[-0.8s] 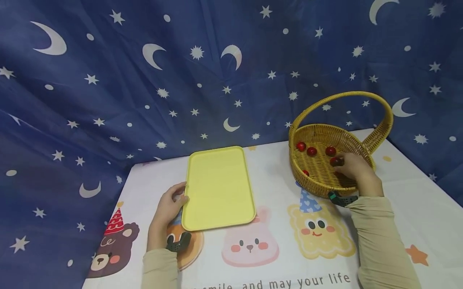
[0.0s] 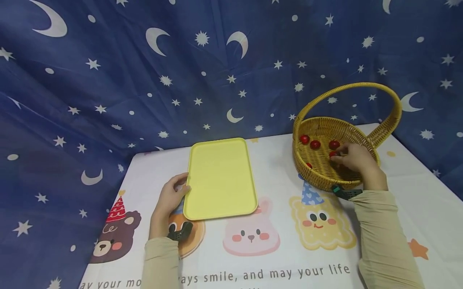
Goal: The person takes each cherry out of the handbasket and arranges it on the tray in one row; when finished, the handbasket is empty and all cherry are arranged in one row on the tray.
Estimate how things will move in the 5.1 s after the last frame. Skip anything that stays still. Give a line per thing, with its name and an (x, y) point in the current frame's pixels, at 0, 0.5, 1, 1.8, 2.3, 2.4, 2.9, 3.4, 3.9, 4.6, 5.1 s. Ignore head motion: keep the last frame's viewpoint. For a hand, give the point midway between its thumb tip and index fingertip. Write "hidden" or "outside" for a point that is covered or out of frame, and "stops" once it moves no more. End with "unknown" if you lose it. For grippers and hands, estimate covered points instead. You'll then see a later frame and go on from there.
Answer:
red cherry: (333, 155) (330, 145) (324, 143) (241, 154) (225, 164) (223, 165) (213, 178) (209, 182) (211, 177) stops
right hand: (333, 155) (327, 145) (318, 144) (239, 156) (223, 165) (222, 166) (211, 178) (209, 180) (246, 153) (333, 155) (335, 164)

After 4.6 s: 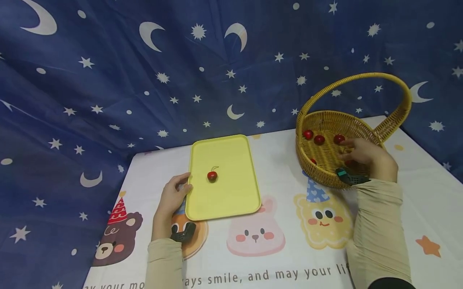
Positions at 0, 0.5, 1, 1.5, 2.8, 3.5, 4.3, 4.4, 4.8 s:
red cherry: (349, 159) (348, 156) (343, 154) (336, 139) (233, 166) (223, 180) (231, 178) stops
right hand: (337, 151) (340, 160) (337, 156) (332, 138) (232, 167) (223, 180) (250, 157) (270, 151) (312, 152)

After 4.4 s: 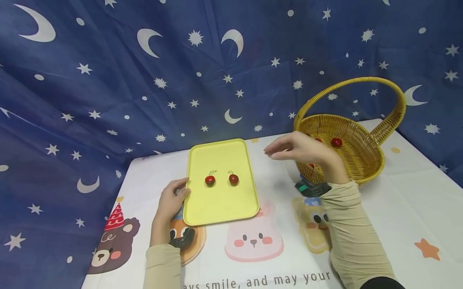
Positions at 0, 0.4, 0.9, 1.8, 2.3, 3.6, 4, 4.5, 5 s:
red cherry: (311, 165) (311, 165) (310, 162) (313, 156) (307, 146) (235, 180) stops
right hand: (268, 154) (310, 155) (308, 164) (312, 158) (307, 148) (235, 180) (233, 181) (242, 167) (314, 127)

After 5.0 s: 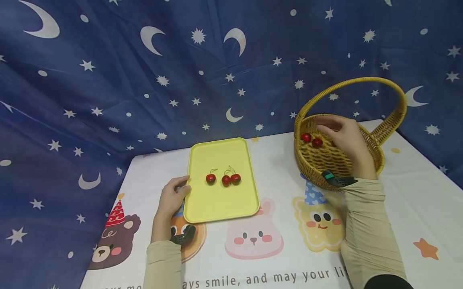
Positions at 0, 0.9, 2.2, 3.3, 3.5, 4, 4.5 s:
red cherry: (337, 141) (337, 141) (334, 137) (287, 148) (248, 157) (242, 165) (240, 168)
right hand: (316, 127) (313, 146) (332, 139) (289, 152) (249, 159) (240, 165) (239, 167)

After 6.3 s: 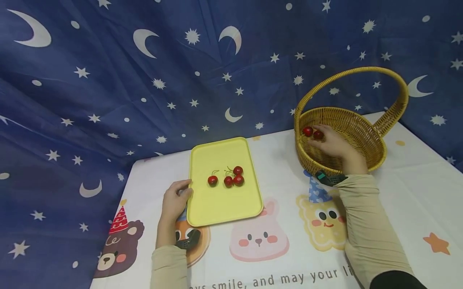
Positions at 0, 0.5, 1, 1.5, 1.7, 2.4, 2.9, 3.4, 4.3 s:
red cherry: (318, 135) (318, 135) (319, 135) (322, 134) (324, 132) (267, 151) (247, 161) (246, 165) (244, 169)
right hand: (310, 134) (315, 126) (316, 135) (318, 137) (322, 132) (265, 153) (245, 163) (245, 166) (243, 169)

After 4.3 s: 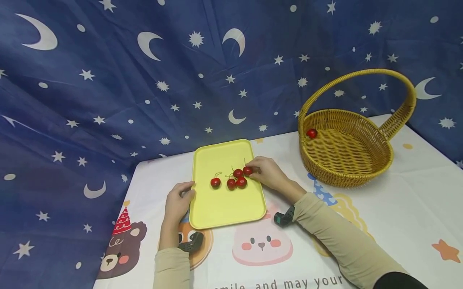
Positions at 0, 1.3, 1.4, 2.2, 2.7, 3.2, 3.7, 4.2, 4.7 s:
red cherry: (312, 133) (312, 133) (312, 133) (313, 135) (318, 129) (335, 122) (247, 148) (234, 162) (237, 166)
right hand: (247, 171) (319, 123) (317, 123) (312, 135) (316, 130) (330, 124) (249, 149) (233, 163) (235, 167)

